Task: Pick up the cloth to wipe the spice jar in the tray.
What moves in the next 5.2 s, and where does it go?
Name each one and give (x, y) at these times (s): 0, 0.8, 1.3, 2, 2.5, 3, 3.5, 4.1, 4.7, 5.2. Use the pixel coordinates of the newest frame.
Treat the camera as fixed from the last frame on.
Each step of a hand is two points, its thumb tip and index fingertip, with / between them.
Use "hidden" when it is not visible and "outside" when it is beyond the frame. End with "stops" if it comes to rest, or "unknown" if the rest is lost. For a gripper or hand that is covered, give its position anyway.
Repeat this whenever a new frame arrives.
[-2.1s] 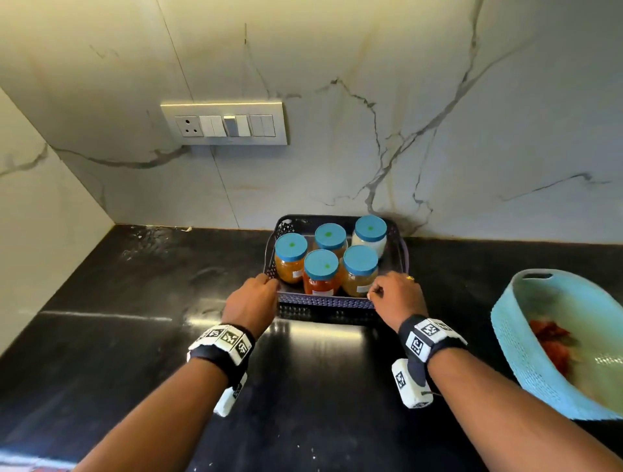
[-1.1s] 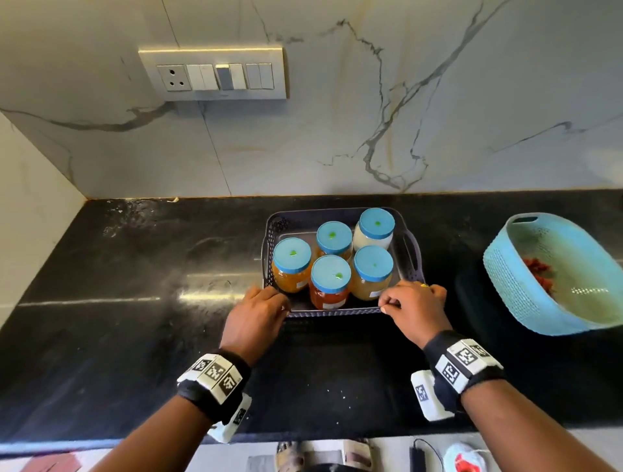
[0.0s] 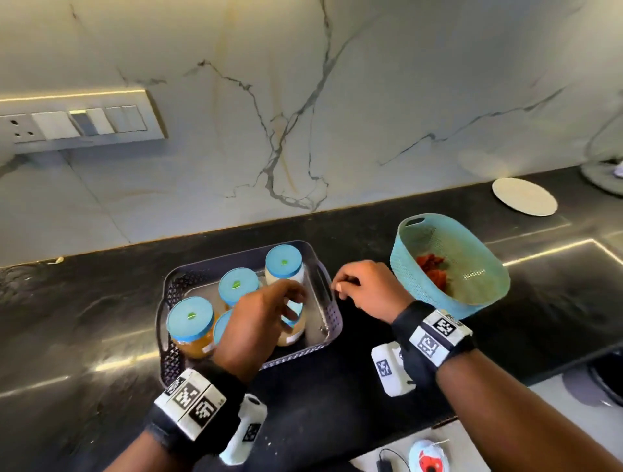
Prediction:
red-orange cloth: (432, 272) (435, 272) (438, 275) (360, 277) (372, 287) (357, 269) (289, 280) (140, 298) (120, 264) (120, 262)
blue-lidded jar of tan powder: (290, 324) (290, 324) (290, 324) (290, 324) (295, 316) (297, 281) (242, 271) (169, 311) (156, 288) (168, 280)
left hand: (278, 309)/(304, 298) (364, 233)/(362, 239) (263, 233)/(268, 234) (253, 337)/(232, 305) (294, 321)/(286, 278) (303, 292)/(277, 227) (264, 289)/(229, 243) (190, 326)/(162, 266) (164, 307)/(140, 247) (175, 292)/(159, 238)
right hand: (339, 285)/(336, 291) (450, 285)/(428, 259) (433, 266)/(437, 267) (366, 292)/(364, 261) (373, 299)/(368, 272) (357, 278)/(354, 252) (290, 286)/(279, 258) (159, 308)/(137, 282) (132, 272)/(121, 255) (133, 264)/(119, 249)

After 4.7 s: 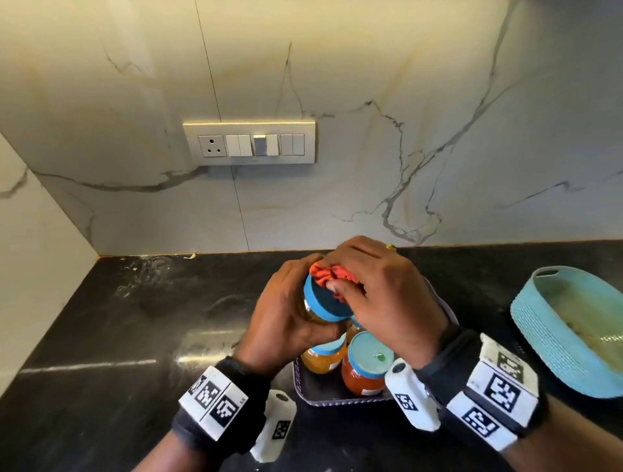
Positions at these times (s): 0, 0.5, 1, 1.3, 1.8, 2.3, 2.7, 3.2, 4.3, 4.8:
red-orange cloth: (331, 274) (328, 272) (344, 299) (370, 272) (353, 269) (327, 285) (332, 284) (334, 298) (391, 293) (413, 324)
blue-lidded jar of tan powder: (325, 300) (328, 294) (331, 278) (345, 289) (332, 283) (323, 280) (323, 274) (311, 268) (365, 316) (381, 332)
left hand: (345, 320)/(330, 260) (349, 307)/(334, 254) (350, 307)/(330, 251) (367, 317)/(347, 255) (352, 309)/(336, 252) (349, 309)/(340, 251) (350, 305)/(333, 249) (337, 296)/(314, 243) (406, 344)/(372, 278) (439, 351)/(407, 302)
right hand: (333, 283)/(327, 266) (332, 276)/(321, 260) (360, 295)/(343, 291) (382, 268)/(369, 262) (361, 270)/(350, 261) (337, 284)/(322, 276) (342, 285)/(328, 276) (342, 291)/(326, 286) (395, 292)/(377, 273) (426, 323)/(409, 319)

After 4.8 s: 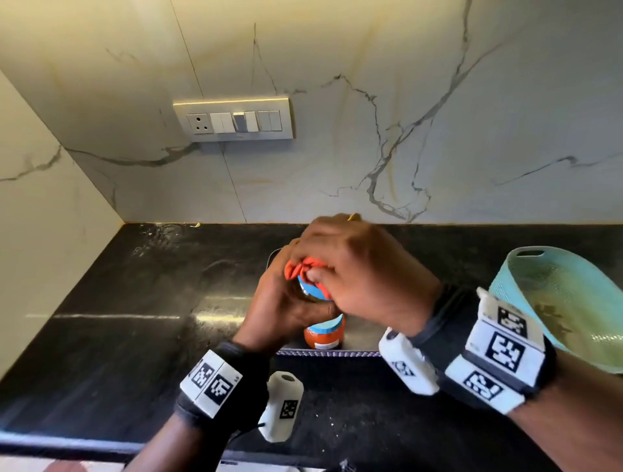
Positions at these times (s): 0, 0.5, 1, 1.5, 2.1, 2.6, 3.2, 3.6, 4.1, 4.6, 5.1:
red-orange cloth: (305, 272) (365, 241) (311, 240) (297, 249) (301, 244) (308, 215) (295, 220) (311, 193) (305, 212) (319, 185) (327, 180)
blue-lidded jar of tan powder: (314, 288) (306, 272) (300, 253) (285, 240) (278, 225) (292, 232) (282, 217) (292, 205) (291, 208) (292, 205) (293, 203)
left hand: (339, 300)/(321, 258) (314, 253)/(301, 237) (296, 218)/(307, 221) (274, 205)/(300, 213) (265, 197)/(303, 208) (286, 202)/(297, 209) (267, 187)/(304, 198) (285, 184)/(307, 188) (279, 185)/(303, 187) (285, 171)/(294, 182) (276, 179)/(307, 180)
right hand: (316, 272)/(301, 267) (365, 229)/(356, 204) (324, 251)/(307, 221) (318, 246)/(290, 233) (317, 240)/(291, 222) (317, 218)/(296, 196) (308, 217)/(285, 198) (313, 202)/(305, 168) (322, 213)/(297, 198) (325, 188)/(309, 167) (327, 189)/(316, 160)

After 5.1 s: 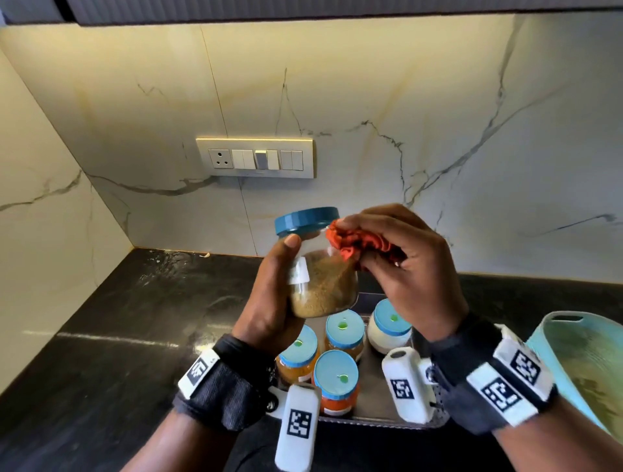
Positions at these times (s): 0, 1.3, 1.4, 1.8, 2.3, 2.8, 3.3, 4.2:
red-orange cloth: (356, 242) (348, 259) (327, 293) (339, 255) (328, 270) (339, 273) (350, 266) (352, 265)
blue-lidded jar of tan powder: (315, 263) (322, 269) (307, 264) (301, 258) (310, 270) (311, 273) (313, 277) (320, 282)
left hand: (300, 238)/(332, 236) (317, 241)/(325, 244) (303, 238)/(312, 241) (287, 229)/(306, 231) (308, 245)/(312, 242) (309, 243)/(320, 244) (309, 251)/(335, 250) (322, 250)/(323, 254)
right hand: (355, 251)/(345, 220) (361, 263)/(340, 242) (346, 293)/(322, 279) (343, 262)/(326, 235) (342, 268)/(320, 253) (356, 272)/(330, 258) (356, 269)/(340, 245) (355, 269)/(340, 247)

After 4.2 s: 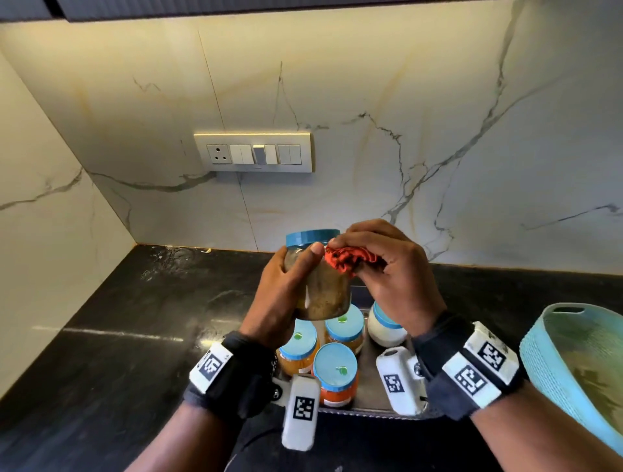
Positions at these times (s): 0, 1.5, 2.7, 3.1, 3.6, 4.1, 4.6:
red-orange cloth: (349, 258) (327, 309) (329, 320) (332, 303) (330, 326) (449, 334) (394, 371)
blue-lidded jar of tan powder: (317, 275) (326, 256) (313, 273) (311, 268) (301, 285) (375, 315) (308, 334)
left hand: (318, 244)/(321, 248) (317, 218)/(332, 228) (307, 227)/(319, 242) (298, 220)/(306, 227) (302, 251)/(293, 239) (394, 287)/(379, 263) (320, 336)/(306, 286)
right hand: (351, 263)/(336, 241) (346, 300)/(321, 296) (345, 315)/(323, 306) (352, 304)/(331, 288) (345, 325)/(320, 318) (446, 348)/(436, 313) (391, 381)/(380, 349)

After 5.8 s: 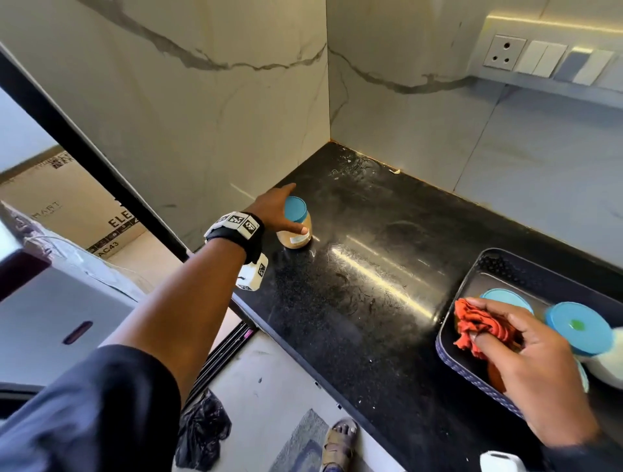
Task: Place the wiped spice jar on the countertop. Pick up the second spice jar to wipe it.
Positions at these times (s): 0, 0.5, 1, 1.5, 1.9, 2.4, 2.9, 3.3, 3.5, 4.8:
red-orange cloth: (480, 326) outside outside outside outside outside outside outside outside outside
blue-lidded jar of red powder: (498, 375) (498, 375) (526, 367) (522, 365) (546, 359) (540, 341) (537, 337) (532, 306) (548, 314) (566, 310)
left hand: (305, 230)/(291, 185) (449, 322)/(439, 284) (593, 426)/(533, 345) (586, 422)/(538, 358) outside/(580, 342) outside/(585, 323) outside/(616, 317) (607, 373)/(600, 285) (611, 374)/outside outside
right hand: (470, 336)/(469, 306) (611, 371)/(620, 342) outside outside outside outside outside outside outside outside

